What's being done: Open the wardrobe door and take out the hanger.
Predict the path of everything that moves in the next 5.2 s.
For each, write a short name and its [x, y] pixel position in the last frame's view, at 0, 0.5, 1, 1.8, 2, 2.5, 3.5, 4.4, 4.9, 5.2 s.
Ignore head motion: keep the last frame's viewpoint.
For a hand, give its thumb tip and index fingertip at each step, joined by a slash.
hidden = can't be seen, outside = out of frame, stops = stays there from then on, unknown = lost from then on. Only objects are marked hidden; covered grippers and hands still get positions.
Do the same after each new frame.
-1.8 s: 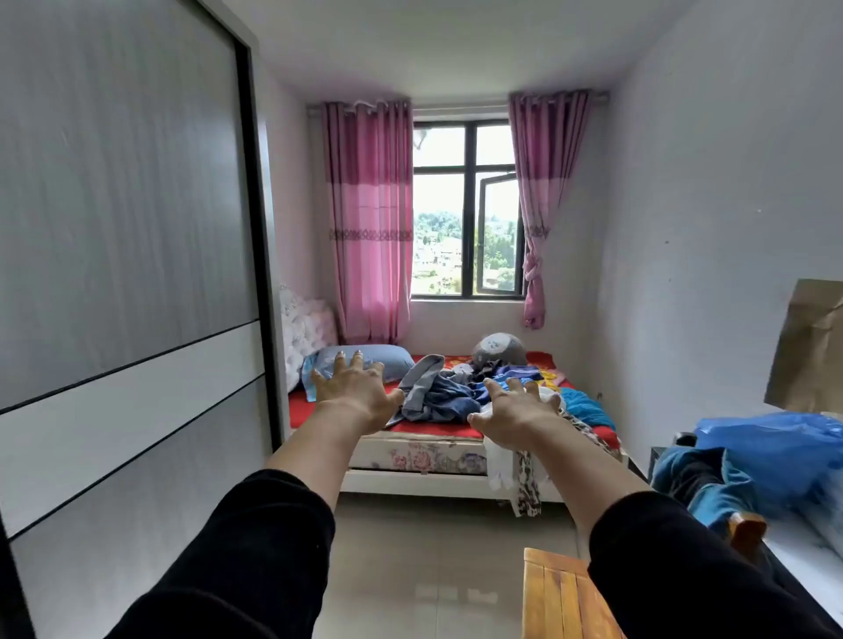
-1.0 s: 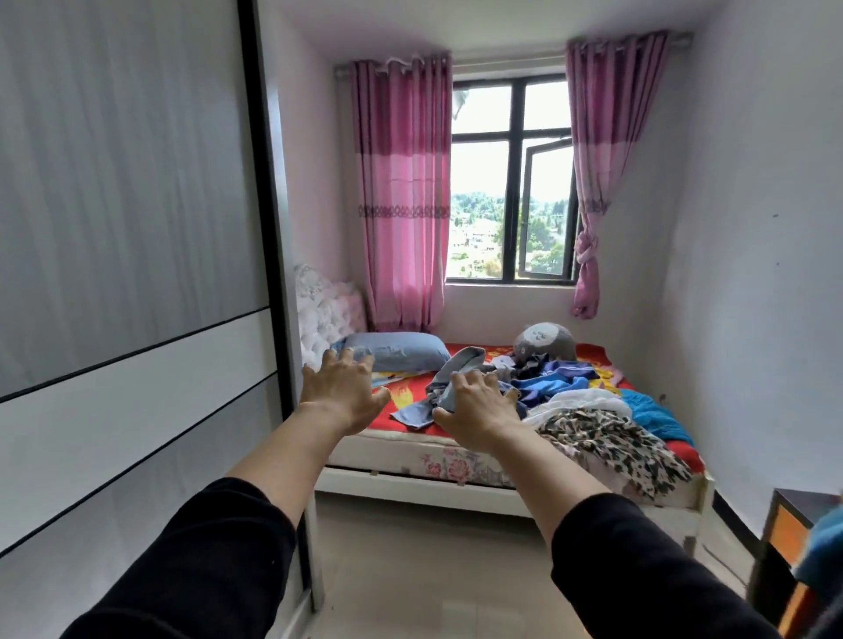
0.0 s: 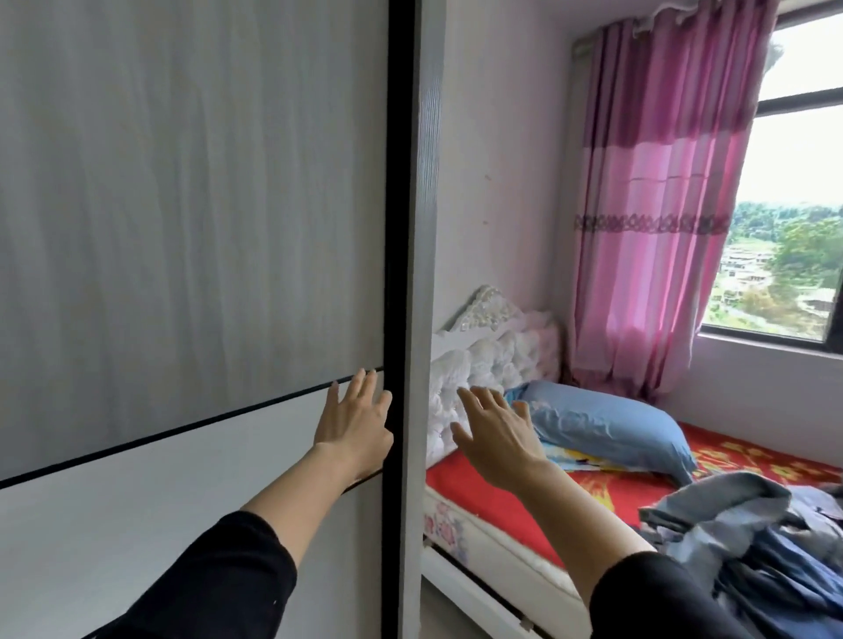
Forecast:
grey sliding wardrobe door: [198, 316] [190, 303] [168, 342] outside outside outside hidden hidden hidden hidden
left hand: [383, 417]/[387, 381] [362, 428]/[378, 401] [363, 406]/[379, 388] [275, 445]/[304, 410] [223, 467]/[261, 426] outside/[87, 494] outside [201, 359]/[197, 324] [250, 238]/[245, 203] [224, 239]/[223, 200]
right hand: [452, 416]/[459, 381] [397, 331]/[382, 301] [390, 315]/[364, 287] [289, 332]/[266, 306] [241, 339]/[215, 314] [23, 368]/outside outside [240, 303]/[231, 292] [302, 259]/[297, 243] [294, 254]/[294, 242]

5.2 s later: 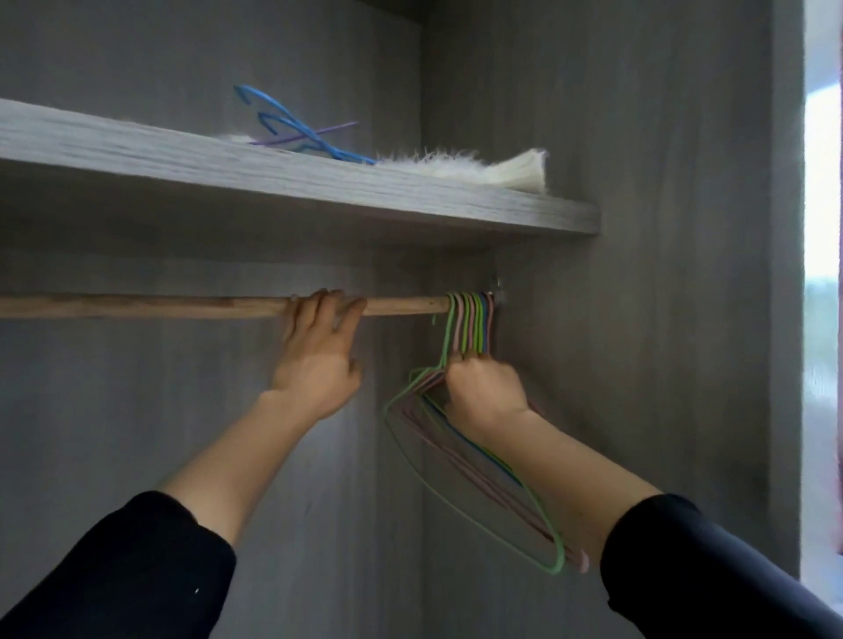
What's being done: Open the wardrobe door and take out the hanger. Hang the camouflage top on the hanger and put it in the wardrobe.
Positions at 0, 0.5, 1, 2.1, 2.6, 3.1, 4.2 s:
green clothes hanger: [454, 428] [445, 462] outside hidden hidden hidden hidden
left hand: [352, 370]/[355, 309] [351, 374]/[357, 305] [479, 509]/[470, 454] unknown
right hand: [455, 389]/[454, 366] [423, 373]/[430, 395] outside unknown

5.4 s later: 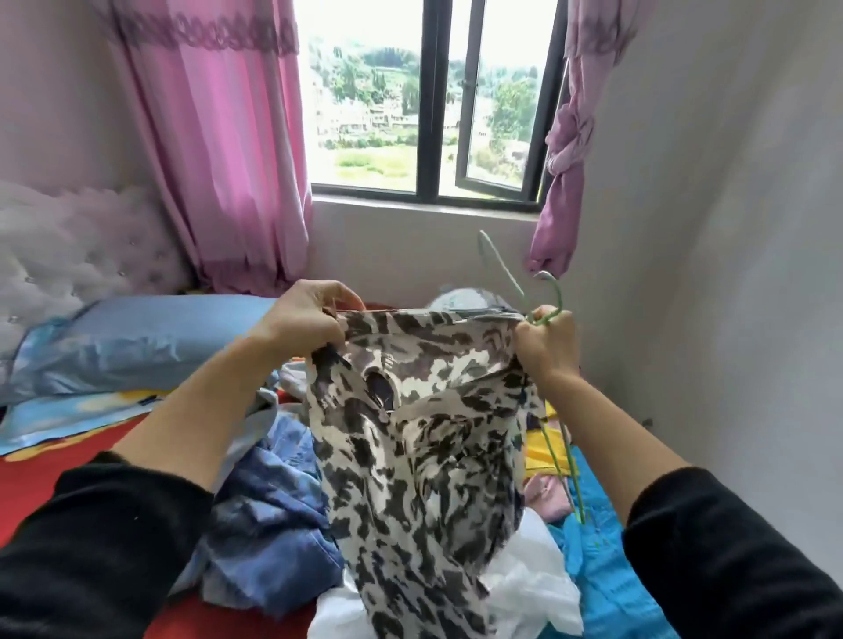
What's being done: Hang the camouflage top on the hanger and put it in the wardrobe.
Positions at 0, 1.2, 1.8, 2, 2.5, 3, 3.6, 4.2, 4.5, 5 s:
green clothes hanger: [537, 369] [488, 482] [436, 446] [414, 438] [416, 419] [377, 408] [350, 427] [329, 424] [338, 406] [323, 320]
camouflage patterned top: [421, 448] [393, 507] [398, 527] [393, 523] [382, 528] [362, 521] [379, 510] [378, 497] [363, 490] [342, 449]
left hand: [340, 339]/[364, 312] [369, 345]/[345, 378] [396, 417]/[382, 417] [377, 418]/[379, 407] [381, 398]/[358, 417] [333, 375]/[301, 400] [307, 412]/[309, 423] [301, 396]/[294, 408] [307, 390]/[301, 407] [283, 307]/[281, 304]
right hand: [524, 329]/[520, 337] [506, 442]/[509, 466] [428, 396]/[430, 433] [420, 402]/[421, 426] [409, 505]/[420, 524] [403, 497]/[402, 510] [496, 459]/[496, 447] [491, 424]/[487, 421] [417, 495]/[426, 496] [350, 297]/[349, 272]

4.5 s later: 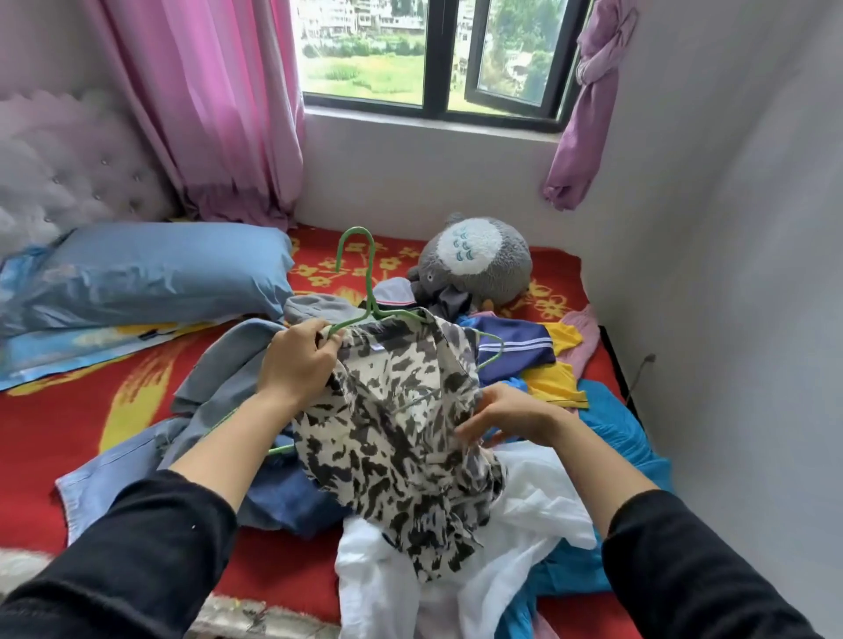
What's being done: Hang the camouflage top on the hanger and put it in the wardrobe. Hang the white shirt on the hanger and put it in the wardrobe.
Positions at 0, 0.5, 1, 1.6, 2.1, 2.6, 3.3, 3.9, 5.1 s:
green clothes hanger: [373, 343] [365, 247] [227, 143] hidden hidden hidden hidden hidden hidden
camouflage patterned top: [402, 428] [397, 392] [321, 382] outside hidden hidden hidden hidden hidden
left hand: [338, 326]/[332, 344] [318, 227]/[317, 223] [12, 174]/[35, 193] unknown
right hand: [460, 433]/[467, 434] [394, 218]/[391, 186] [261, 80]/[284, 101] outside unknown

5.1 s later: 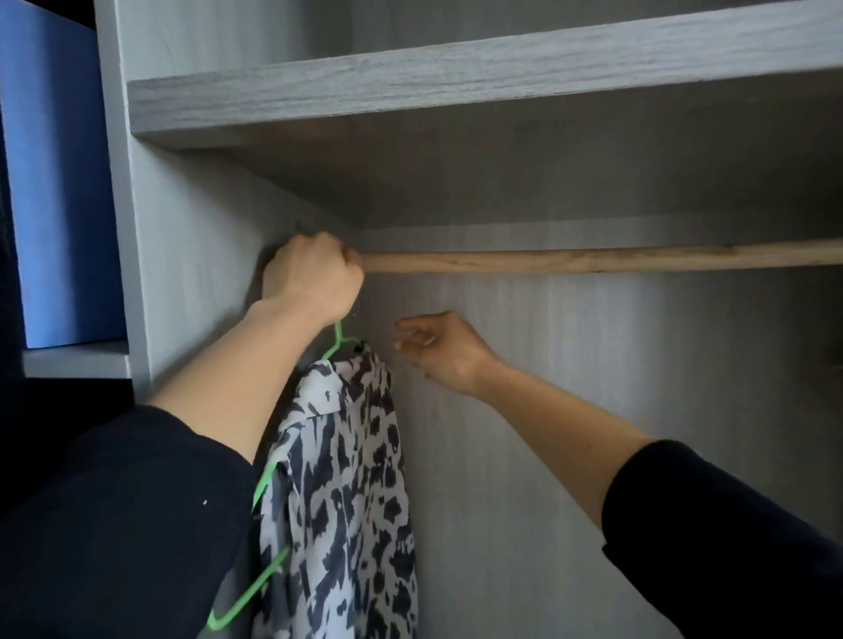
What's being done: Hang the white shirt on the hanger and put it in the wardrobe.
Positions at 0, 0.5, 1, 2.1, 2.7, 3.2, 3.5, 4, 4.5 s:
green clothes hanger: [323, 362] [357, 337] hidden hidden hidden hidden hidden hidden hidden
camouflage patterned top: [342, 494] [372, 423] hidden hidden hidden hidden hidden hidden hidden
left hand: [340, 247]/[333, 258] [678, 251]/[651, 233] [810, 250]/[762, 251] [799, 272]/[771, 238] outside unknown
right hand: [394, 344]/[398, 322] [740, 361]/[720, 339] outside outside outside unknown

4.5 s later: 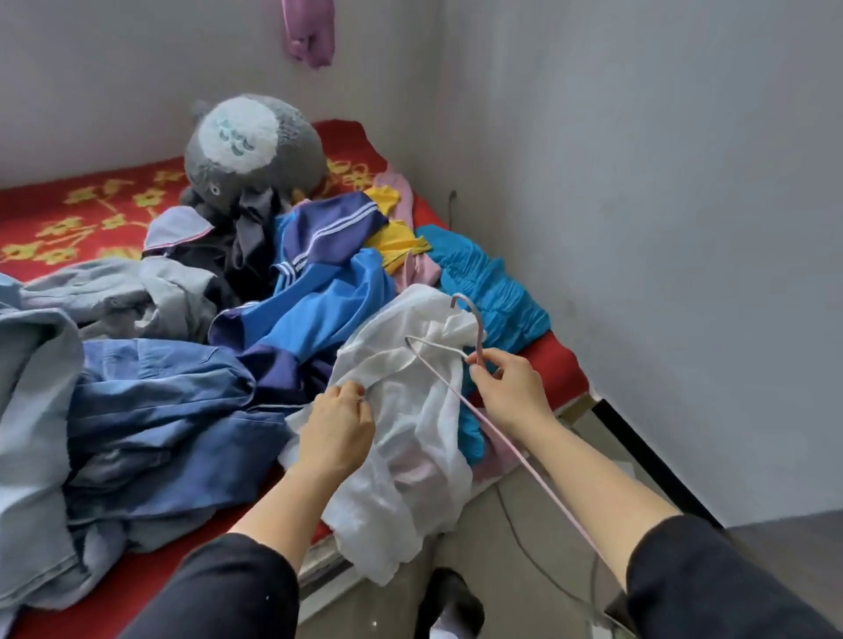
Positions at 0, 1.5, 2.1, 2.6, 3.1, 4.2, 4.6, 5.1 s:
pink clothes hanger: [487, 402] [317, 246] [294, 199] outside outside [324, 27] [333, 100] [321, 160]
white shirt: [395, 422] [360, 368] [195, 271] outside [2, 104] [210, 198] [212, 262] [228, 268]
left hand: [359, 394]/[363, 388] [312, 313]/[311, 312] outside unknown
right hand: [474, 362]/[463, 363] [338, 274]/[323, 270] [182, 195]/[198, 177] outside outside outside [319, 28]/[324, 57] [278, 121]/[289, 142]

